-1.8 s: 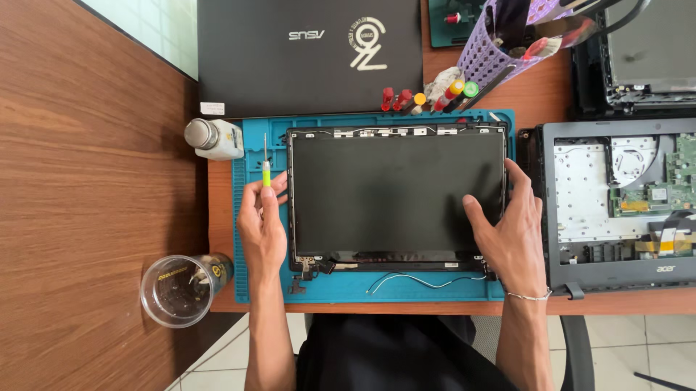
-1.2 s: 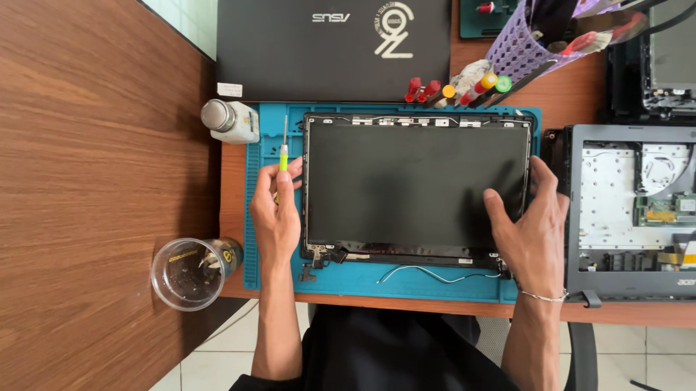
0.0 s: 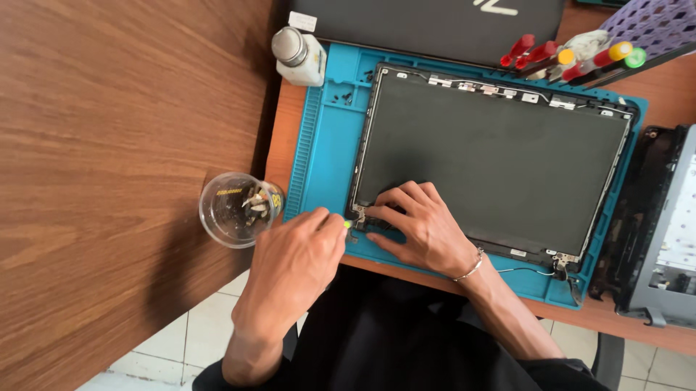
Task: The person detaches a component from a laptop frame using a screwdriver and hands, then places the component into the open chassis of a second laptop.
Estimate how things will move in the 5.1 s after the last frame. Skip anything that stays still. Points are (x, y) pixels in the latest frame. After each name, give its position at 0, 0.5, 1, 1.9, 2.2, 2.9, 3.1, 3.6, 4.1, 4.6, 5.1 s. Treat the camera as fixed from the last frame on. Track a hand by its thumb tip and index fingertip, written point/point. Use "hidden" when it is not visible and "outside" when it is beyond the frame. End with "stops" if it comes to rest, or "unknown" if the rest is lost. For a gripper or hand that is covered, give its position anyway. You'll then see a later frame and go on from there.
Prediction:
left hand: (345, 229)/(331, 237) (344, 231)/(334, 236) (348, 234)/(351, 217) (344, 234)/(350, 223) (347, 237)/(352, 227) (342, 235)/(346, 225) (342, 238)/(348, 227) (341, 234)/(343, 220) (341, 243)/(344, 226) (358, 230)/(344, 229) (357, 229)/(340, 232)

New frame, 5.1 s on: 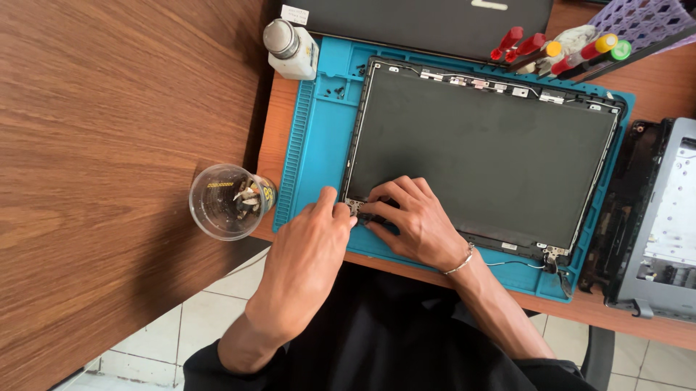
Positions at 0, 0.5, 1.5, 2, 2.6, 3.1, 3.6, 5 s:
green-handled screwdriver: hidden hidden (338, 94) (340, 69) (336, 76) (333, 149) (322, 212) (328, 206)
long metal hinge bracket: (355, 152) (355, 152) (355, 152) (355, 152) (355, 152) (355, 152) (355, 152) (370, 145)
left hand: (351, 221)/(333, 224) (340, 223)/(330, 223) (336, 108)/(330, 95) (338, 79)/(332, 72) (334, 87)/(330, 77) (345, 173)/(330, 167) (334, 227)/(325, 233) (341, 224)/(336, 233)
right hand: (371, 226)/(363, 210) (371, 227)/(364, 210) (374, 92)/(374, 64) (362, 59)/(361, 50) (370, 55)/(363, 41) (390, 111)/(387, 95) (365, 216)/(364, 200) (358, 213)/(362, 203)

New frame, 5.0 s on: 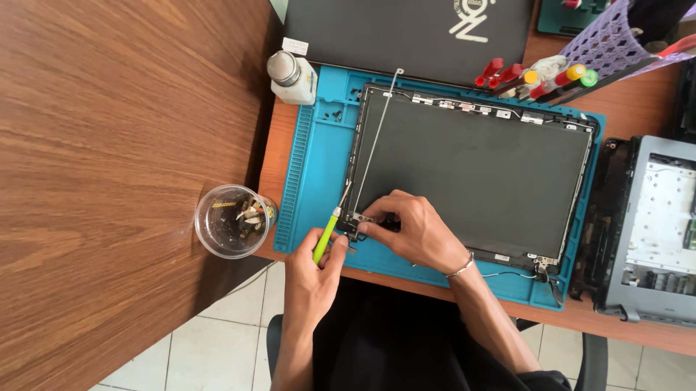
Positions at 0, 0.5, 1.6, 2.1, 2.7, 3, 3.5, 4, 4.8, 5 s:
green-handled screwdriver: (332, 222) (340, 215) (350, 218) (346, 230) (336, 234) (334, 224) (334, 215) (358, 163) (520, 185) (581, 197)
long metal hinge bracket: (370, 163) (379, 154) (400, 169) (408, 176) (411, 196) (412, 190) (431, 193) (487, 188) (667, 247) outside
left hand: (345, 239)/(340, 247) (352, 233)/(347, 242) (359, 238)/(352, 243) (354, 247)/(346, 258) (342, 254)/(336, 262) (341, 245)/(333, 252) (343, 235)/(332, 244) (372, 180)/(359, 186) (527, 203)/(502, 208) (589, 217)/(562, 219)
right hand: (362, 227)/(365, 218) (376, 210)/(380, 209) (382, 196)/(380, 195) (398, 188)/(396, 187) (452, 156)/(447, 159) (431, 175)/(431, 172) (515, 155)/(497, 156) (587, 185)/(574, 186) outside outside

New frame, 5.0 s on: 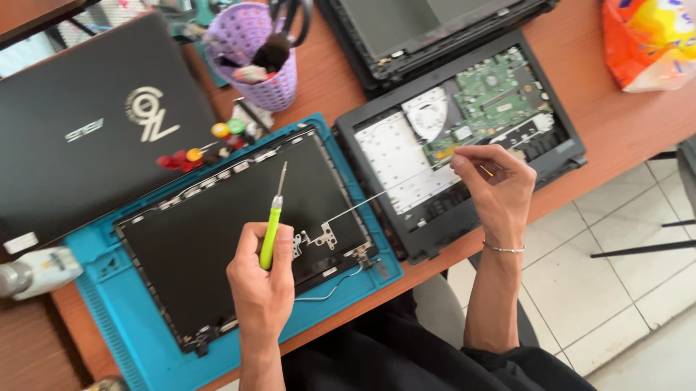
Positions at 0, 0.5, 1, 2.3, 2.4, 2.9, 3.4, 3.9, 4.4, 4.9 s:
green-handled screwdriver: (274, 216) (368, 176) (381, 163) (353, 192) (353, 192) (358, 192) (353, 197) (344, 204) (232, 259) (123, 316)
long metal hinge bracket: (384, 192) (443, 169) (445, 158) (438, 154) stops
black Acer screen bezel: (458, 141) (458, 141) (458, 141) (454, 144) (456, 143) (448, 148) (443, 155) (446, 154) (445, 137) (445, 137)
left hand: (286, 228)/(284, 237) (377, 188)/(370, 200) (388, 170)/(379, 173) (370, 203)/(374, 213) (371, 205)/(373, 215) (373, 205)/(381, 209) (368, 209)/(374, 215) (356, 218)/(364, 219) (237, 268)/(247, 264) (122, 321)/(129, 298)
right hand: (455, 158)/(459, 150) (518, 121)/(509, 109) (520, 113)/(517, 98) (549, 104)/(571, 85) (552, 102)/(571, 86) (554, 110)/(567, 90) (555, 106)/(566, 88) (547, 109)/(560, 88) (382, 214)/(376, 189) (318, 238)/(315, 198)

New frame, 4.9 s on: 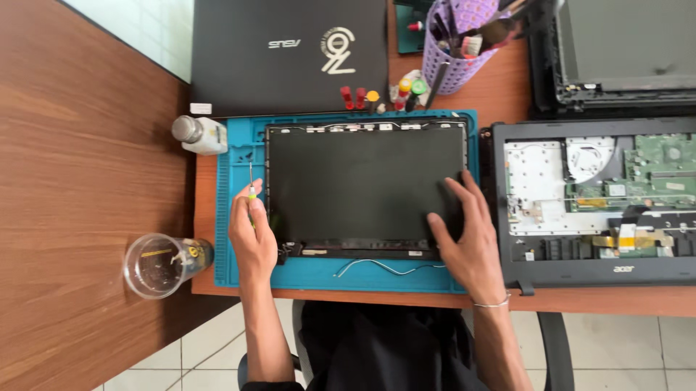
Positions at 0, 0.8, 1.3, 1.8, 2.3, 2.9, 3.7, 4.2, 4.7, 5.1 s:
green-handled screwdriver: (252, 195) (229, 189) (225, 204) (236, 236) (228, 241) (231, 233) (266, 190) (238, 195) (229, 196) (210, 197)
laptop screen assembly: (367, 189) (361, 186) (356, 187) (354, 186) (354, 186) (354, 186) (354, 186) (352, 184) (350, 185) (334, 185)
left hand: (253, 199)/(260, 185) (226, 196)/(249, 211) (227, 208)/(242, 198) (237, 242)/(247, 230) (229, 240)/(236, 227) (231, 237)/(228, 225) (262, 203)/(256, 190) (234, 202)/(240, 193) (227, 205)/(241, 200) (209, 207)/(221, 203)
right hand: (433, 218)/(450, 182) (449, 214)/(458, 178) (429, 211)/(438, 178) (292, 267)/(277, 237) (288, 271)/(284, 258) (290, 265)/(287, 257) (388, 216)/(390, 209) (428, 207)/(452, 171) (430, 205)/(448, 173) (417, 208)/(436, 176)

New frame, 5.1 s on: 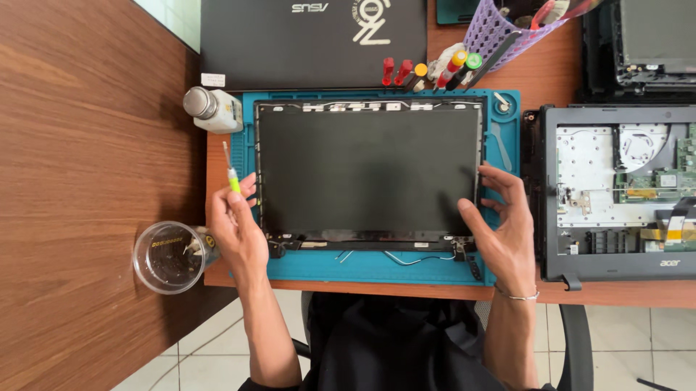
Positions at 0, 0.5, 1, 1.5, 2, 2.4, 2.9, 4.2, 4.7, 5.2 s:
green-handled screwdriver: (234, 181) (236, 177) (267, 173) (321, 187) (305, 179) (235, 152) (228, 119) (236, 110) stops
laptop screen assembly: (370, 174) (361, 176) (354, 172) stops
left hand: (234, 193)/(245, 188) (234, 187)/(243, 184) (265, 183)/(261, 184) (317, 195)/(313, 189) (303, 187)/(298, 182) (237, 152)/(227, 151) (235, 111)/(223, 112) (245, 102)/(233, 102) (241, 100)/(232, 103) (237, 96)/(230, 106)
right hand: (461, 202)/(483, 169) (463, 204)/(477, 174) (460, 204)/(467, 176) (450, 204)/(459, 179) (437, 197)/(450, 166) (341, 181)/(340, 140) (285, 147)/(279, 106) (288, 147)/(279, 109) stops

